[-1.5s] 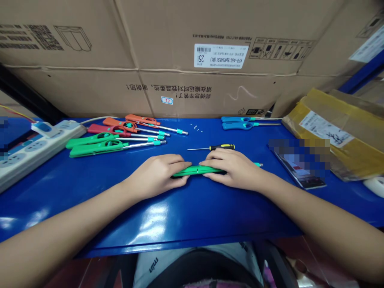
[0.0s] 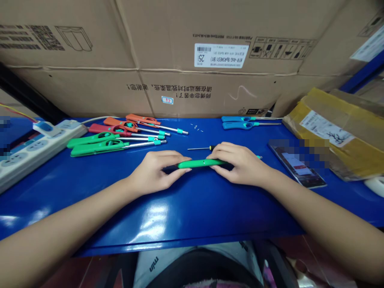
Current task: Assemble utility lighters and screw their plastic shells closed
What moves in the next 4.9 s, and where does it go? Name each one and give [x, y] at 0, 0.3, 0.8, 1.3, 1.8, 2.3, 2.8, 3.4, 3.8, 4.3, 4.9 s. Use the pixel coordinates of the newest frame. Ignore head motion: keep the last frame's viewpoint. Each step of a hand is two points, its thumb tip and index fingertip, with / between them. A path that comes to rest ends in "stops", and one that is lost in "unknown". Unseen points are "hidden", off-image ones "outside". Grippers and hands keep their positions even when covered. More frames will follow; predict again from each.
green utility lighter: [205, 162] [203, 159] [206, 160] [204, 167] [203, 165] [202, 163] [202, 168] [201, 172] [201, 173] [201, 165] [203, 167]
left hand: [189, 169]/[195, 163] [186, 166]/[192, 160] [189, 154]/[191, 151] [193, 177]/[203, 167] [190, 176]/[200, 167] [185, 171]/[194, 164] [190, 173]/[193, 168] [195, 177]/[199, 172] [196, 178]/[197, 174] [193, 172]/[195, 165] [197, 177]/[197, 171]
right hand: [214, 166]/[208, 162] [216, 161]/[215, 159] [208, 171]/[201, 152] [207, 172]/[200, 164] [208, 171]/[199, 165] [212, 170]/[208, 166] [208, 172]/[211, 169] [203, 175]/[205, 172] [203, 176]/[204, 175] [213, 167]/[212, 167] [213, 162]/[216, 165]

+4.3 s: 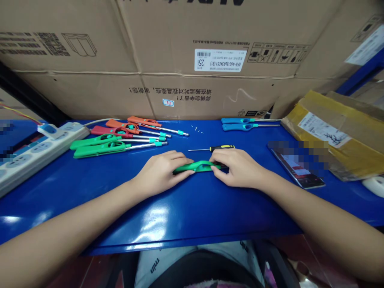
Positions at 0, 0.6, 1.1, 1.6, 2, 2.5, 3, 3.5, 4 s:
green utility lighter: [202, 166] [204, 168] [208, 173] [210, 166] [211, 166] [210, 163] [208, 167] [206, 166] [203, 164]
left hand: [194, 173]/[195, 166] [197, 177]/[197, 172] [196, 177]/[197, 172] [199, 170]/[200, 159] [199, 172]/[199, 159] [194, 165]/[192, 154] [186, 168]/[188, 159] [187, 167]/[189, 158] [182, 169]/[185, 161]
right hand: [213, 168]/[212, 168] [213, 163]/[216, 166] [207, 180]/[204, 171] [208, 169]/[204, 163] [206, 173]/[206, 167] [214, 172]/[218, 171] [219, 168]/[230, 178] [218, 168]/[230, 171] [228, 168]/[225, 166]

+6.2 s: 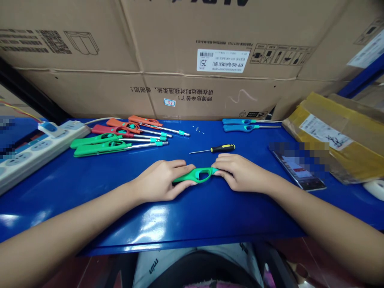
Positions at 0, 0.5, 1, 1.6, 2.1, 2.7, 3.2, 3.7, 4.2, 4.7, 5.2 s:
green utility lighter: [199, 174] [202, 167] [208, 177] [211, 170] [214, 171] [224, 174] stops
black and yellow screwdriver: [215, 150] [215, 150] [216, 151] [224, 143] [227, 134] [228, 143] [231, 149] [229, 149] [232, 148] [228, 153] [226, 154]
small silver screw: hidden hidden hidden hidden [202, 123] [190, 146] [194, 161] [192, 161] [195, 162] [196, 167] [196, 169]
left hand: [194, 183]/[197, 171] [194, 172]/[198, 163] [195, 182]/[202, 170] [192, 178]/[194, 169] [191, 181]/[198, 171] [204, 188]/[207, 174] [198, 169]/[200, 156] [196, 165]/[197, 160] [195, 166]/[195, 162] [197, 169]/[198, 161] [198, 172]/[200, 164]
right hand: [213, 171]/[215, 177] [217, 166]/[217, 168] [219, 155]/[216, 150] [225, 147]/[225, 145] [230, 135]/[229, 137] [231, 136]/[237, 138] [234, 135]/[242, 144] [232, 135]/[238, 142] [244, 127]/[239, 140] [238, 134]/[235, 146] [236, 135]/[233, 147]

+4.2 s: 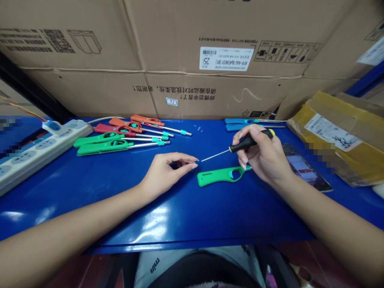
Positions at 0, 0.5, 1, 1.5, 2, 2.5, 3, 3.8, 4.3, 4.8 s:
black and yellow screwdriver: [235, 148] [231, 154] [230, 154] [229, 155] [226, 156] [224, 157] [234, 134] [218, 159] [216, 160] [212, 160]
small silver screw: [197, 162] [199, 167] [199, 170] [198, 170] [195, 169] [194, 172] [200, 169] [200, 179] [199, 180] hidden
left hand: [198, 166]/[197, 162] [200, 169]/[200, 161] [200, 172]/[202, 164] [199, 172]/[202, 164] [196, 170]/[200, 165] [198, 174]/[203, 162] [198, 169]/[200, 163] [201, 186]/[208, 168] [204, 190]/[210, 174] [203, 188]/[209, 176]
right hand: [248, 127]/[243, 140] [242, 134]/[239, 146] [240, 135]/[237, 147] [238, 136]/[235, 148] [233, 139]/[232, 150] [232, 139]/[229, 151] [238, 116]/[241, 108] [217, 150]/[221, 136] [214, 152]/[217, 138] [213, 155]/[215, 121]

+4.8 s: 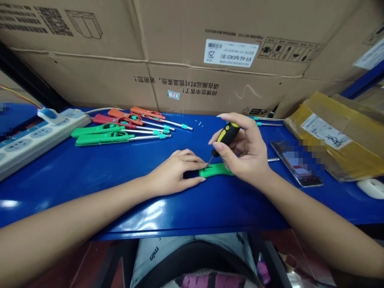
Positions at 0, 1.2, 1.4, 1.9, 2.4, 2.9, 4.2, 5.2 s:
right hand: [218, 146]/[221, 114] [225, 148]/[217, 111] [221, 151]/[218, 122] [223, 147]/[217, 114] [220, 151]/[218, 125] [226, 146]/[219, 114] [218, 150]/[215, 128] [218, 151]/[207, 127]

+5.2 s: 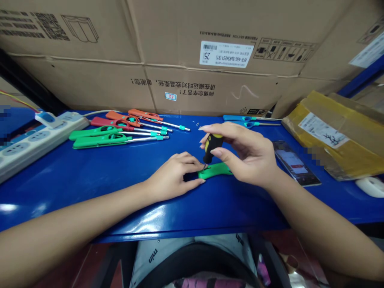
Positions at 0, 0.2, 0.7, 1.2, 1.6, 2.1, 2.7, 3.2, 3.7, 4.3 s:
green utility lighter: [224, 169] [224, 169] [224, 168] [222, 168] [222, 167] [221, 168] [223, 169] [210, 165] [207, 164] [200, 150]
black and yellow screwdriver: [209, 156] [210, 155] [209, 155] [210, 156] [210, 155] [208, 158] [209, 156] [221, 126] [205, 144] [203, 142]
left hand: [204, 181]/[208, 172] [204, 181]/[208, 172] [204, 180]/[208, 171] [204, 180]/[208, 171] [203, 180]/[207, 171] [204, 180]/[206, 172] [205, 181]/[208, 172] [187, 173]/[193, 163] [189, 168]/[192, 159] [191, 155]/[188, 148]
right hand: [213, 152]/[201, 129] [216, 150]/[202, 129] [214, 151]/[203, 123] [210, 153]/[206, 130] [209, 150]/[210, 128] [209, 157]/[205, 138] [209, 151]/[204, 131] [236, 113]/[243, 109] [212, 144]/[209, 142] [202, 160]/[199, 148]

